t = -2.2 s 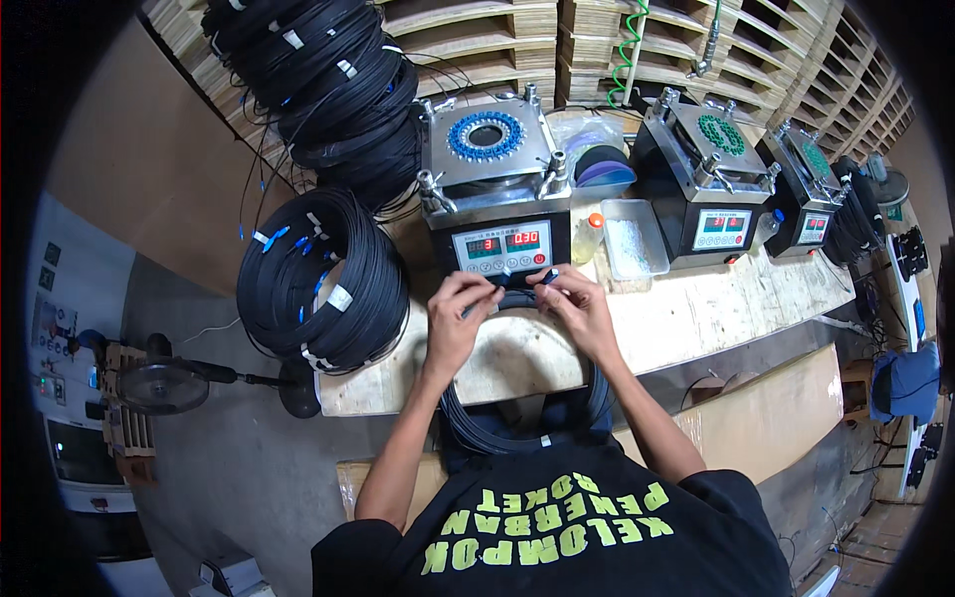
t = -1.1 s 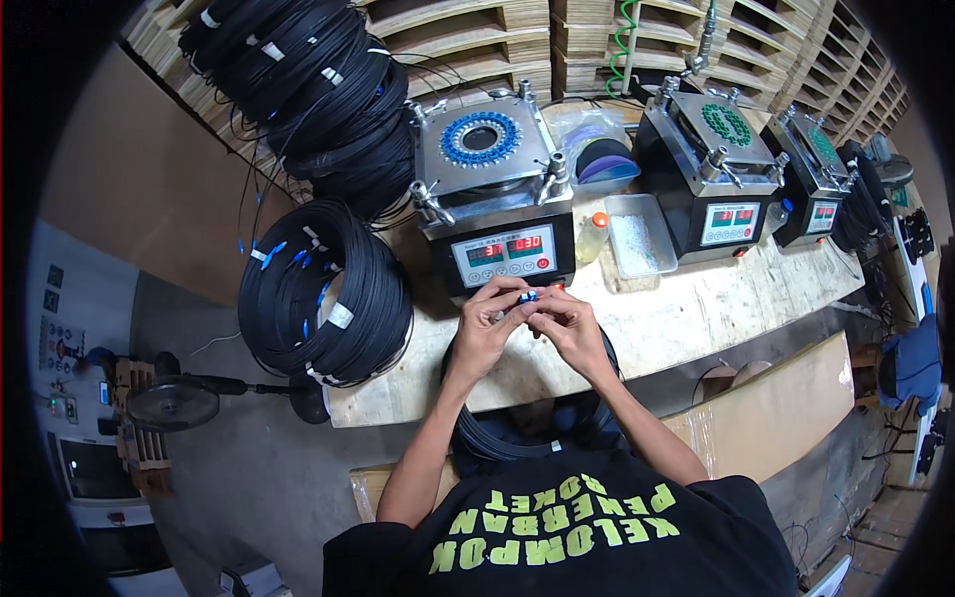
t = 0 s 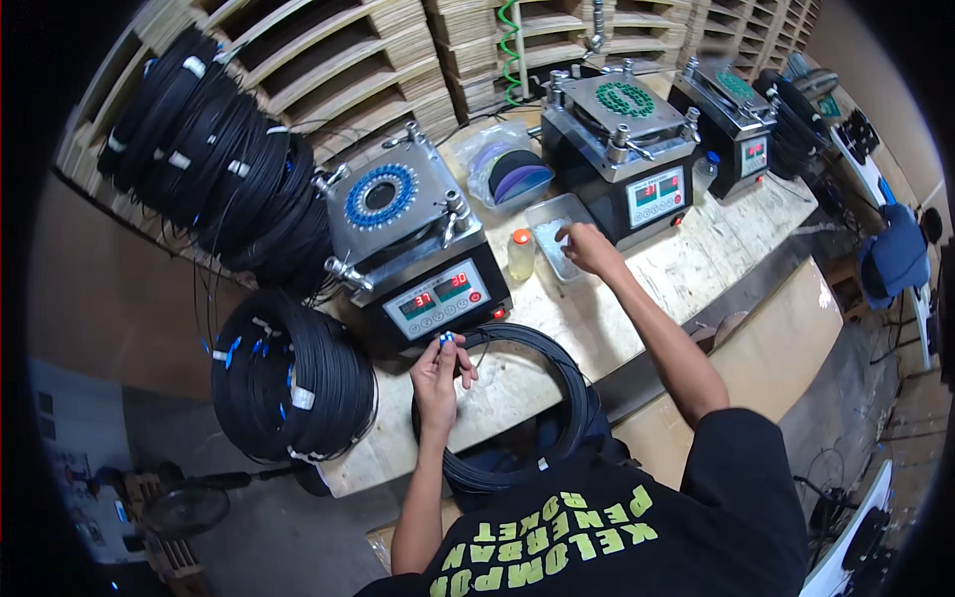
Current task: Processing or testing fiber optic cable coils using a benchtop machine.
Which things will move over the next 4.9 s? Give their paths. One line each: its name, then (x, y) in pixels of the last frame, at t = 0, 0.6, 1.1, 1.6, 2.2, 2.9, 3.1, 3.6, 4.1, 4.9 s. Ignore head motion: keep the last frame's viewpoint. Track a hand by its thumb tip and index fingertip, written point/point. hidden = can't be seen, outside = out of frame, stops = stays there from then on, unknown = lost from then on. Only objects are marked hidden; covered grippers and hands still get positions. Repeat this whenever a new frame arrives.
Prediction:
left hand: (447, 343)/(465, 343) (453, 352)/(467, 354) (464, 354)/(478, 350) (472, 356)/(484, 355) (474, 351)/(488, 355) (471, 347)/(486, 350) (468, 350)/(483, 350) (450, 353)/(464, 358) (452, 353)/(467, 358) (469, 349)/(482, 349)
right hand: (563, 247)/(559, 238) (580, 267)/(578, 265) (567, 267)/(561, 263) (477, 339)/(467, 335) (479, 336)/(468, 330) (481, 338)/(467, 329) (490, 325)/(473, 309) (576, 278)/(570, 265) (573, 269)/(571, 264) (499, 311)/(495, 302)

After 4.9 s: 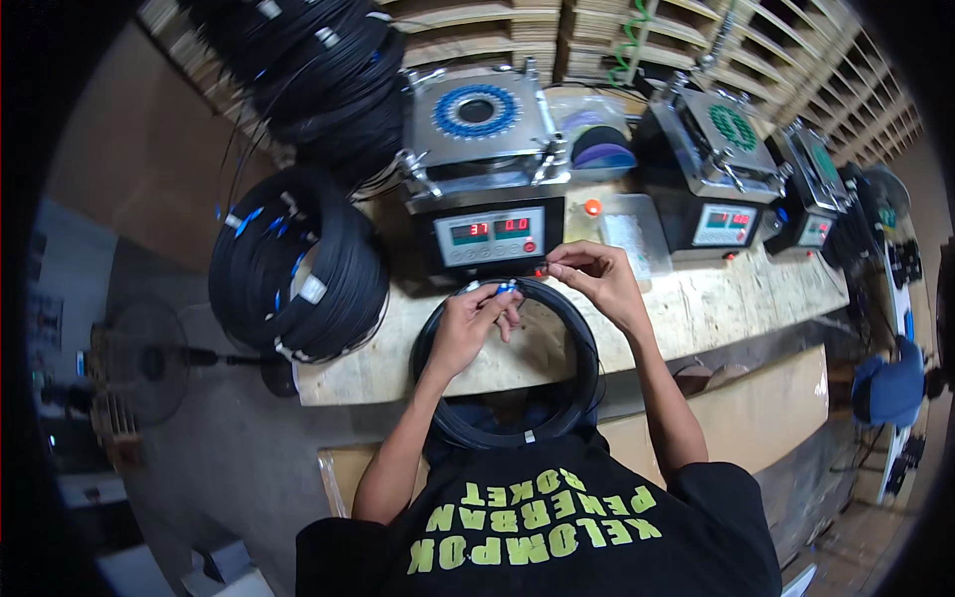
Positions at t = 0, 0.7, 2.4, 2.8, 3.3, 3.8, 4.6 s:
left hand: (508, 296)/(518, 301) (514, 297)/(522, 301) (488, 349)/(486, 331) (457, 372)/(464, 351) (443, 335)/(434, 315) (451, 365)/(463, 348) (439, 343)/(422, 318)
right hand: (553, 270)/(551, 260) (519, 280)/(517, 276) (548, 303)/(543, 290) (554, 310)/(553, 302) (554, 319)/(559, 307) (553, 312)/(560, 287) (560, 319)/(564, 290)

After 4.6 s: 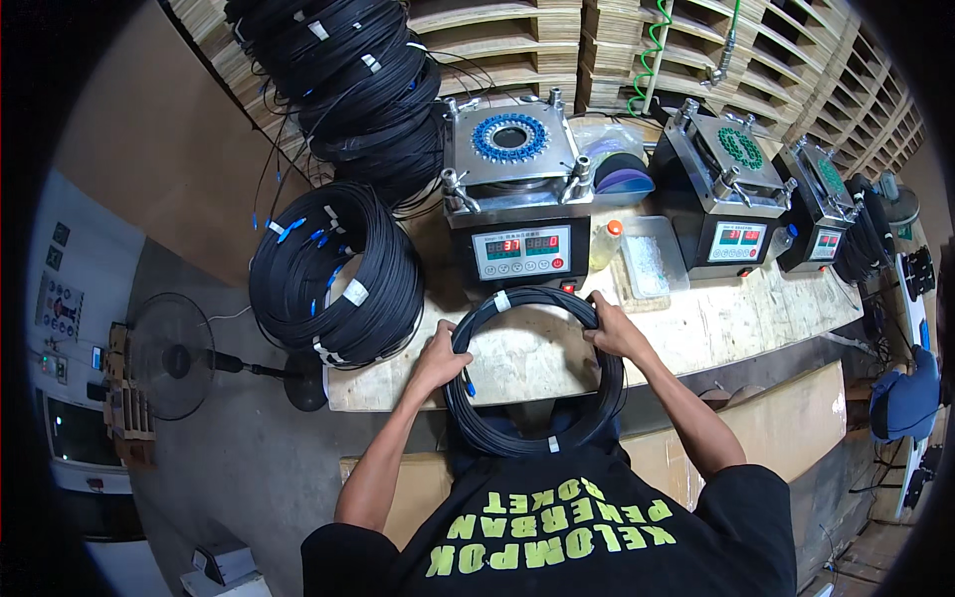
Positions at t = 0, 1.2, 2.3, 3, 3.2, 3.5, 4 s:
left hand: (470, 356)/(454, 333) (461, 381)/(459, 351) (434, 356)/(468, 363) (438, 376)/(462, 344) (456, 384)/(475, 349) (450, 386)/(473, 351) (421, 355)/(429, 334)
right hand: (586, 335)/(590, 308) (574, 346)/(567, 306) (574, 347)/(560, 307) stops

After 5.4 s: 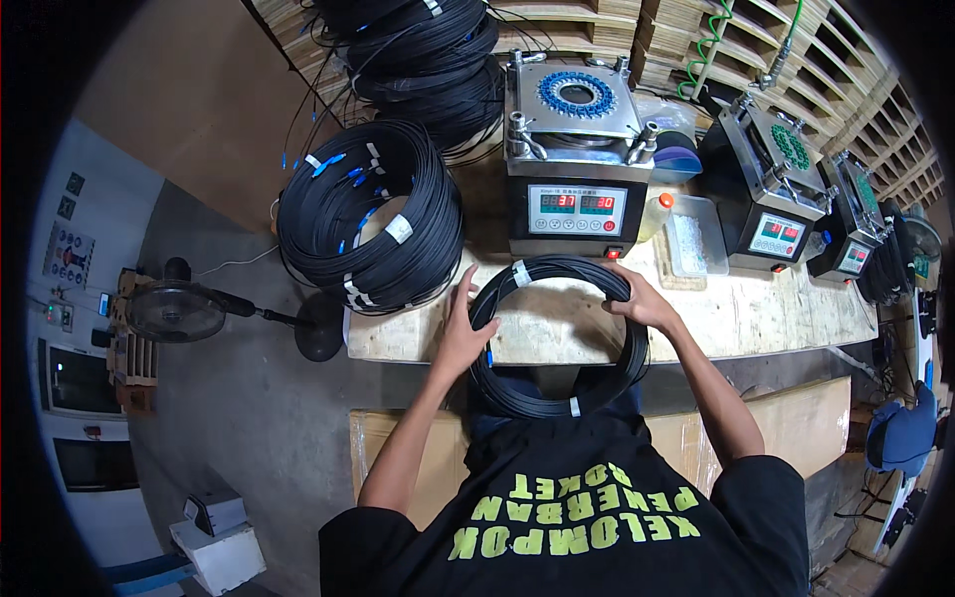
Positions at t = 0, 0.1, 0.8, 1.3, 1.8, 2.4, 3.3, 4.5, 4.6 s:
black fiber cable coil with blue connectors: (557, 336) (557, 337) (556, 338) (513, 360) (216, 187) (318, 183) (320, 185) (320, 195) (320, 195)
left hand: (497, 321)/(475, 270) (502, 331)/(499, 289) (499, 328)/(497, 310) (459, 400)/(444, 342) (168, 272)/(136, 208) (280, 267)/(295, 235) (310, 282)/(333, 244) (353, 298)/(349, 306) (280, 284)/(292, 293)
right hand: (608, 308)/(598, 268) (607, 306)/(597, 265) (612, 310)/(597, 268) (627, 338)/(597, 268) (412, 137)/(314, 49) (450, 186)/(414, 173) (444, 209)/(422, 189) (348, 260)/(337, 241) (321, 167)/(319, 154)

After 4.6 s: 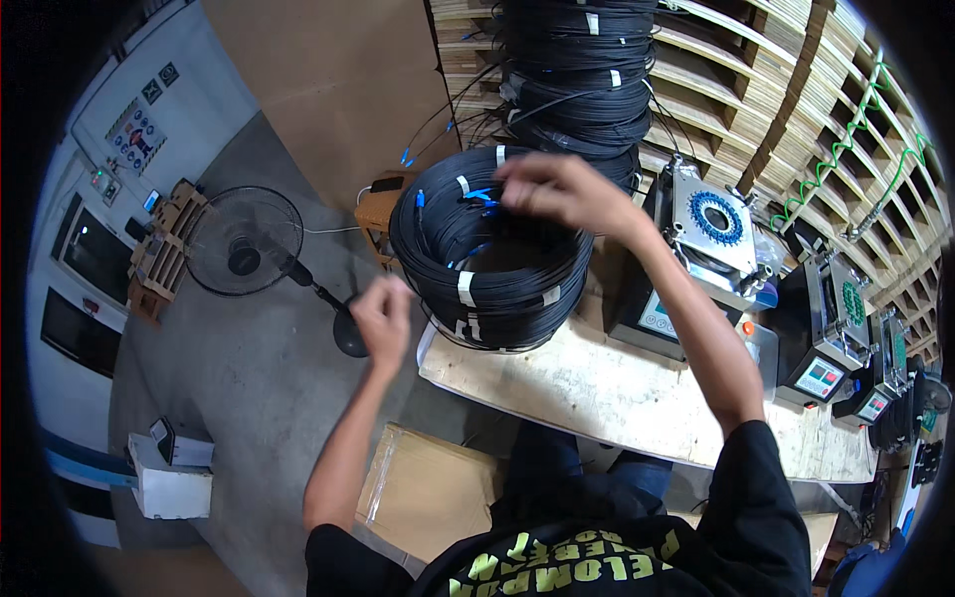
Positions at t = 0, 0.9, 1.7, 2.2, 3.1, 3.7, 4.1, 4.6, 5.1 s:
black fiber cable coil with blue connectors: (491, 221) (500, 220) (500, 214) (497, 215) (494, 218) (495, 215) (501, 213) (537, 235) (537, 235)
left hand: (398, 282)/(404, 295) (397, 181)/(423, 192) (383, 198)/(421, 195) (387, 202)/(416, 198) (379, 199)/(405, 190) (396, 186)/(400, 178) (411, 187)/(412, 179) (488, 154)/(491, 139) (793, 355)/(791, 342)
right hand: (511, 197)/(500, 180) (616, 197)/(592, 182) (623, 196)/(598, 173) (613, 192)/(591, 173) (611, 184)/(586, 174) (575, 188)/(583, 159) (572, 189)/(577, 162) (606, 182)/(601, 147) (844, 336)/(838, 310)

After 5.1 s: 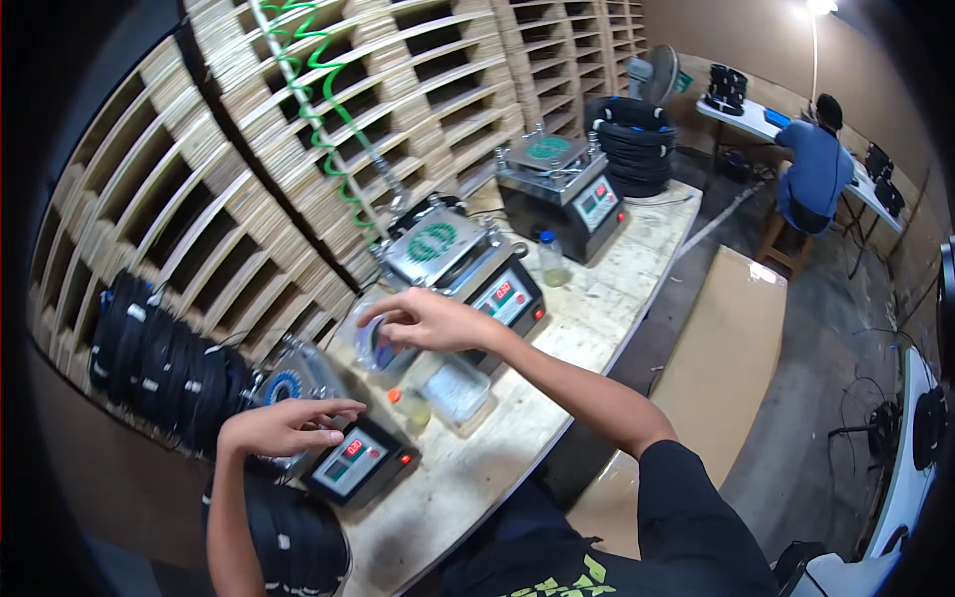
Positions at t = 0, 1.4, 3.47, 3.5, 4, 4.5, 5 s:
black fiber cable coil with blue connectors: (633, 119) (638, 127) (644, 189) (645, 187) (630, 197) (594, 172) (593, 181)
left hand: (343, 439)/(360, 411) (608, 131)/(597, 154) (632, 183)/(611, 187) (630, 184)/(606, 187) (592, 218)/(574, 224) (537, 171)/(521, 175) (529, 193)/(518, 193)
right hand: (386, 333)/(363, 328) (617, 156)/(621, 149) (640, 184)/(622, 177) (640, 182)/(623, 174) (629, 173)/(616, 170) (582, 133)/(569, 137) (587, 143)/(572, 139)

